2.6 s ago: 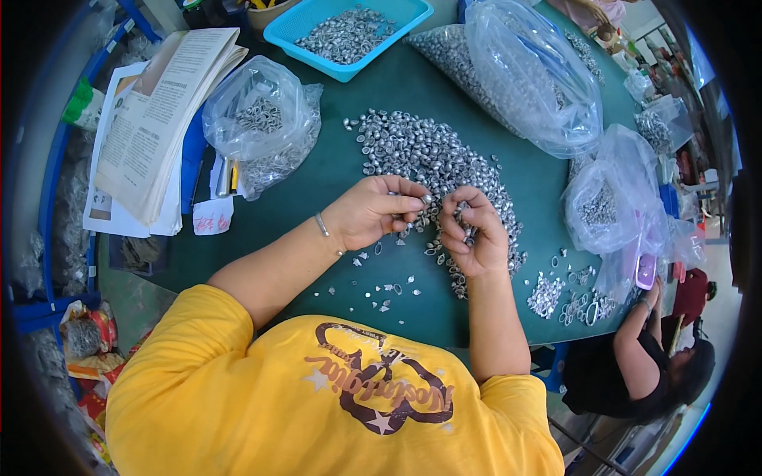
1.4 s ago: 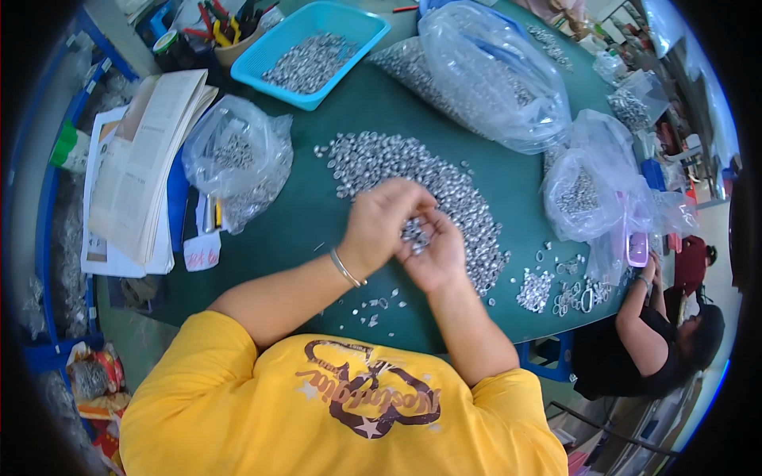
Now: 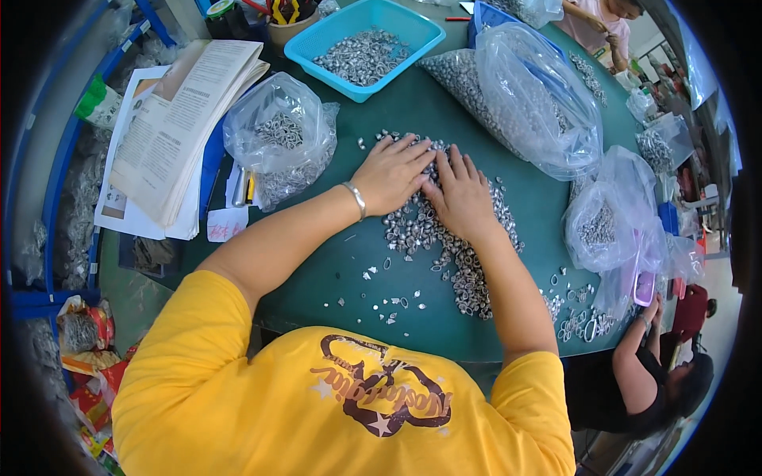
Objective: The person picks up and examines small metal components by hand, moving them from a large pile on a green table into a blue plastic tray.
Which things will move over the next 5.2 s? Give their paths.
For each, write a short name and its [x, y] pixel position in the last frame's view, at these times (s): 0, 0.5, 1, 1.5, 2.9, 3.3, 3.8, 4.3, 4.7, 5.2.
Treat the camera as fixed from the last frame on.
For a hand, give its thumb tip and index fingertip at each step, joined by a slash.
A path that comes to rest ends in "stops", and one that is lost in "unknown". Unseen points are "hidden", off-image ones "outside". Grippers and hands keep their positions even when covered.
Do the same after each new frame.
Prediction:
pile of small silver metal parts: [438, 214] [441, 222] [430, 225] [424, 221] stops
handful of small silver metal parts: hidden hidden hidden hidden hidden [396, 173] [362, 191] [341, 198] [341, 195] [341, 191]
left hand: [422, 179]/[432, 152] [380, 256]/[389, 208] [387, 259]/[395, 231] [448, 184]/[447, 186] [431, 190]/[426, 183] [390, 166]/[394, 167] [357, 190]/[368, 179] [366, 198]/[364, 191] [393, 200]/[388, 196] [336, 177]/[342, 179]
right hand: [425, 188]/[445, 154] [370, 313]/[376, 259] [467, 188]/[466, 183] [470, 192]/[469, 192] [456, 188]/[455, 188] [456, 200]/[452, 198] [452, 185]/[450, 183] [451, 192]/[448, 190] [468, 220]/[457, 225] [401, 193]/[402, 187]

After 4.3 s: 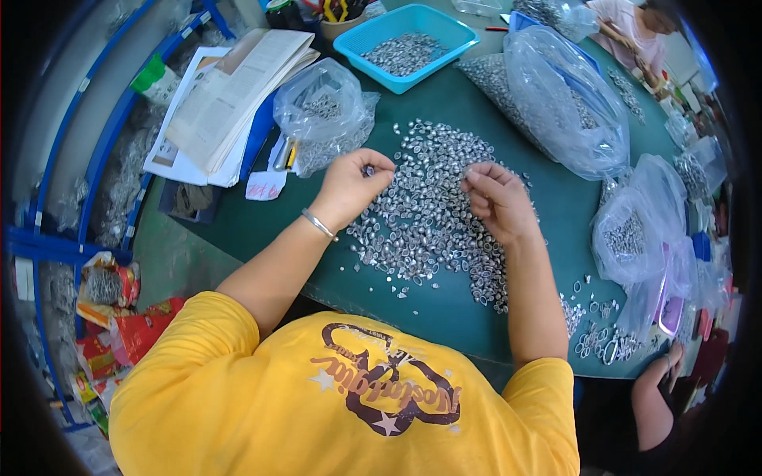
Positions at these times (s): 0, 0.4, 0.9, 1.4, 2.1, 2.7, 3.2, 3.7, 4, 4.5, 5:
small silver metal piece: hidden hidden hidden hidden hidden hidden hidden hidden [660, 80] [660, 80] [646, 121]
left hand: [392, 173]/[391, 167] [421, 183]/[416, 179] [367, 153]/[373, 156] [391, 164]/[391, 159] [404, 158]/[400, 151] [411, 163]/[407, 158] [409, 159]/[400, 155] [396, 158]/[398, 159] [397, 167]/[400, 165] [392, 190]/[398, 188] [392, 183]/[397, 183]
right hand: [472, 173]/[469, 172] [486, 199]/[475, 203] [428, 176]/[430, 172] [413, 167]/[412, 164] [419, 163]/[423, 160] [426, 160]/[430, 158] [437, 140]/[432, 143] [423, 158]/[422, 154] [411, 152]/[416, 155] [603, 140]/[606, 137] [630, 151]/[625, 151]

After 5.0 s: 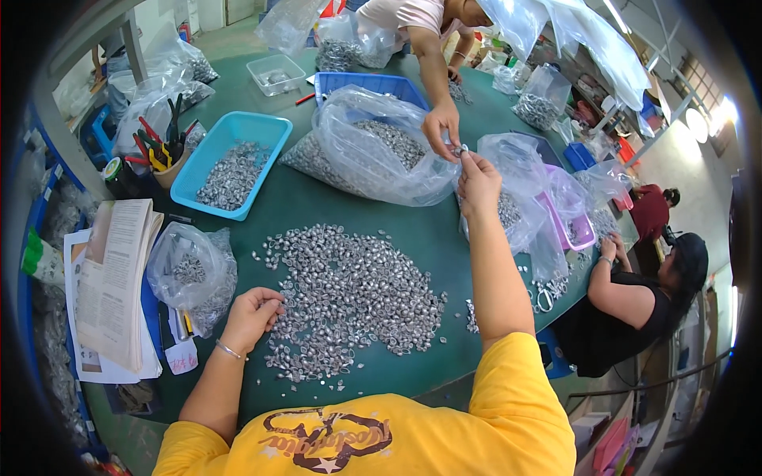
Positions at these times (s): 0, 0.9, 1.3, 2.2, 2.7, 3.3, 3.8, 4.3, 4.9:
handful of small silver metal parts: hidden [293, 301] hidden hidden hidden hidden hidden [290, 337] [286, 352]
small silver metal piece: [462, 150] [277, 290] [276, 327] hidden hidden hidden hidden hidden hidden
left hand: [277, 302]/[281, 300] [285, 303]/[290, 295] [299, 321]/[300, 314] [289, 314]/[293, 310] [261, 313]/[266, 312] [289, 335]/[289, 331] [294, 339]/[293, 330] [312, 336]/[312, 334] [293, 328]/[301, 323]
right hand: [464, 152]/[460, 154] [363, 257]/[354, 256] [314, 322]/[311, 316] [360, 281]/[347, 282] [344, 333]/[342, 329] [332, 339]/[329, 335] [317, 341]/[315, 334] [336, 333]/[333, 330] [329, 322]/[329, 318]

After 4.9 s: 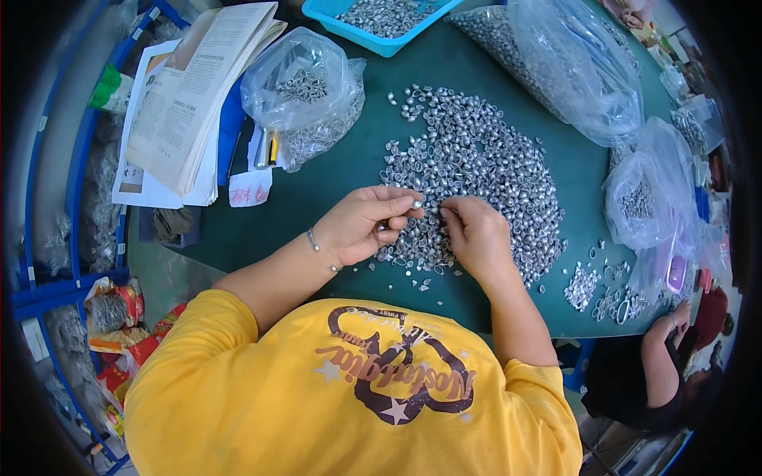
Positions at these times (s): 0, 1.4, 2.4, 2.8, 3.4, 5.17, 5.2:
handful of small silver metal parts: [385, 223] [392, 210] [394, 212] [372, 230] hidden [370, 212] [363, 211]
left hand: [406, 199]/[418, 197] [417, 219]/[418, 212] [420, 223]/[419, 223] [399, 216]/[407, 213] [421, 222]/[418, 219] [393, 193]/[403, 191] [385, 190]/[395, 188]
right hand: [448, 209]/[449, 205] [460, 237]/[453, 233] [467, 238]/[449, 240] [460, 241]/[453, 239] [449, 221]/[449, 216] [461, 226]/[458, 222] [448, 225]/[445, 219]

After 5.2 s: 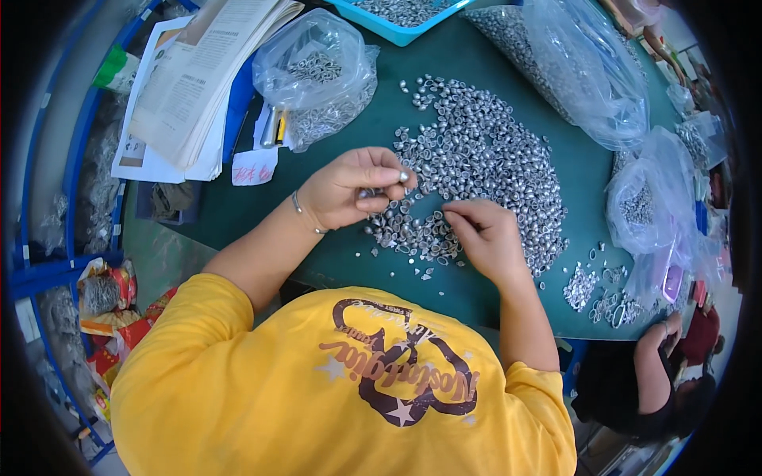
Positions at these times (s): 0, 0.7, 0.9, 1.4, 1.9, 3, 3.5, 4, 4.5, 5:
handful of small silver metal parts: [369, 193] [365, 198] [364, 199] hidden hidden hidden [340, 197] [342, 211] [344, 224] [329, 197]
handful of small silver metal parts: hidden [484, 247] [485, 250] hidden hidden hidden [453, 199] [444, 208] [436, 216] [441, 222]
left hand: [393, 173]/[403, 171] [411, 200]/[403, 196] [392, 176]/[391, 186] [381, 197]/[383, 190] [379, 188]/[381, 192] [379, 191]/[377, 185] [362, 168]/[372, 169] [367, 215]/[366, 207] [368, 202]/[381, 193] [343, 181]/[358, 183]
right hand: [453, 214]/[451, 207] [477, 225]/[470, 223] [476, 223]/[467, 224] [420, 211]/[412, 205] [414, 204]/[410, 201] [405, 184]/[405, 183] [450, 178]/[440, 179] [400, 200]/[401, 189] [429, 200]/[418, 194] [438, 207]/[429, 201]

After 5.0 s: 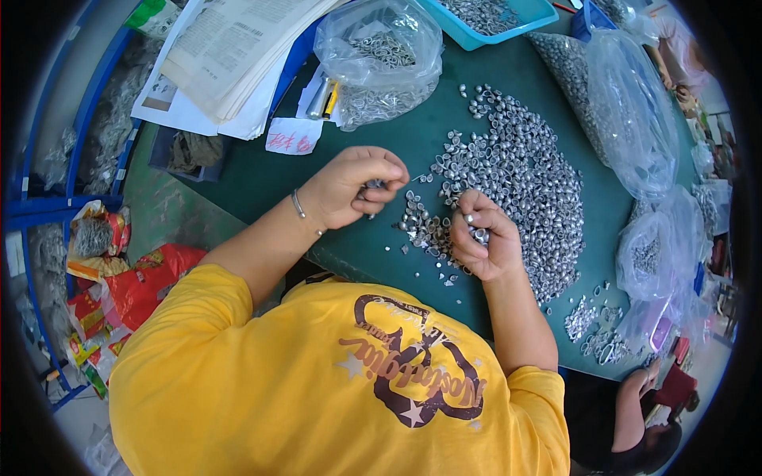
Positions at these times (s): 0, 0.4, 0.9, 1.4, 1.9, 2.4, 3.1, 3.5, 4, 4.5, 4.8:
handful of small silver metal parts: [375, 184] [376, 186] [377, 189] [396, 201] [391, 222] [387, 220] [391, 222] [395, 213] [394, 209] [394, 204] [402, 212]
handful of small silver metal parts: [479, 233] [482, 234] [487, 235] [487, 237] [488, 239] [488, 241] hidden hidden hidden hidden [487, 208]
left hand: [393, 171]/[407, 176] [406, 198]/[406, 192] [388, 163]/[399, 175] [417, 209]/[419, 205] [421, 211]/[434, 212] [416, 209]/[441, 210] [418, 203]/[433, 203] [414, 198]/[425, 201] [437, 230]/[435, 222] [427, 179]/[428, 189] [429, 185]/[435, 192]
right hand: [479, 217]/[472, 210] [423, 212]/[421, 204] [472, 211]/[465, 213] [443, 223]/[435, 212] [452, 225]/[438, 223] [490, 217]/[473, 222] [451, 232]/[448, 226] [469, 215]/[470, 209] [483, 221]/[472, 219] [462, 214]/[458, 209] [464, 199]/[460, 203]

